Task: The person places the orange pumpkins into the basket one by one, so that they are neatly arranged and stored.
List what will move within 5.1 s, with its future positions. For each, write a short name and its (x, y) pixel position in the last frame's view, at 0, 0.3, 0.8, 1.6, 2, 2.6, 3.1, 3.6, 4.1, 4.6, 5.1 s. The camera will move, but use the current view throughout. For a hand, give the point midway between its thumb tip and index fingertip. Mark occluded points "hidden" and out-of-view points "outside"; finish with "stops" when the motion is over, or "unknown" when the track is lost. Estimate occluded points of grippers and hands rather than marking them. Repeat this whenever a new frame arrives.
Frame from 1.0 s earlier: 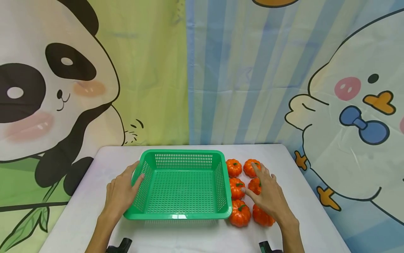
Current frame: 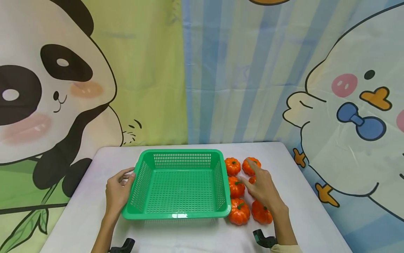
right hand: (240, 170) (237, 168) (235, 168) (233, 164) (231, 164) (229, 164) (227, 166) (229, 166) (229, 165) (231, 164) (233, 163)

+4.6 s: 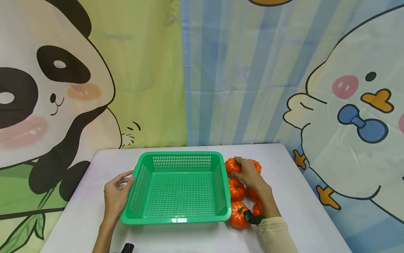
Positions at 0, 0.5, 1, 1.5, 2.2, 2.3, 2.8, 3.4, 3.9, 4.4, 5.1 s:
small orange pumpkin: (233, 167) (235, 166) (235, 167) (238, 166) (239, 165) (239, 164) (239, 163) (233, 165) (229, 167) (223, 169) (215, 173)
right hand: (231, 166) (233, 166) (233, 167) (236, 167) (238, 164) (238, 164) (238, 164) (231, 165) (227, 167) (220, 170) (213, 173)

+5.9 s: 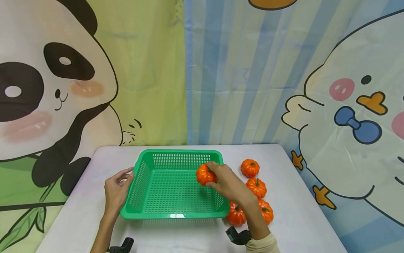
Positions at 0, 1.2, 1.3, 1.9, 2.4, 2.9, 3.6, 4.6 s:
small orange pumpkin: (206, 175) (193, 186) (192, 187) (182, 190) (177, 192) (171, 195) (161, 198) (155, 201)
right hand: (204, 175) (190, 186) (188, 187) (179, 190) (172, 193) (166, 196) (156, 200) (150, 203)

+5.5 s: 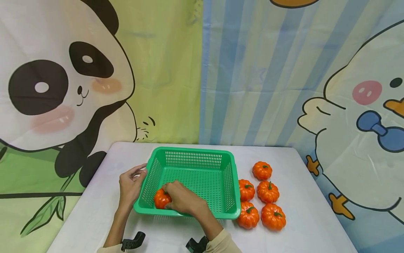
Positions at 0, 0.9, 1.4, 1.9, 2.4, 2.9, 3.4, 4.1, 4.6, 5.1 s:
right hand: (161, 203) (162, 204) (162, 198) (169, 187) (183, 176) (198, 169) (214, 165) (236, 163) (247, 163) (253, 164)

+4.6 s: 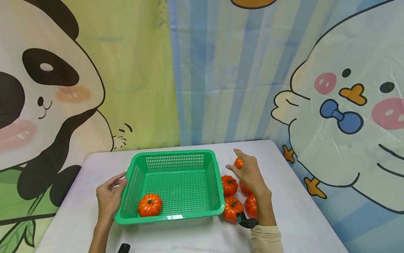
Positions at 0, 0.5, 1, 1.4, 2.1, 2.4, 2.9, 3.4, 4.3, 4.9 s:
right hand: (229, 159) (234, 159) (238, 160) (241, 160) (244, 161) stops

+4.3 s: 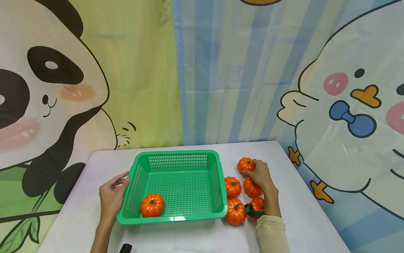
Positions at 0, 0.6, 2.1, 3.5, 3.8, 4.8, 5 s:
small orange pumpkin: (247, 166) (247, 165) (246, 159) (238, 156) (236, 157) (220, 159) (216, 160)
right hand: (246, 167) (248, 164) (248, 159) (240, 156) (237, 157) (220, 159) (217, 160)

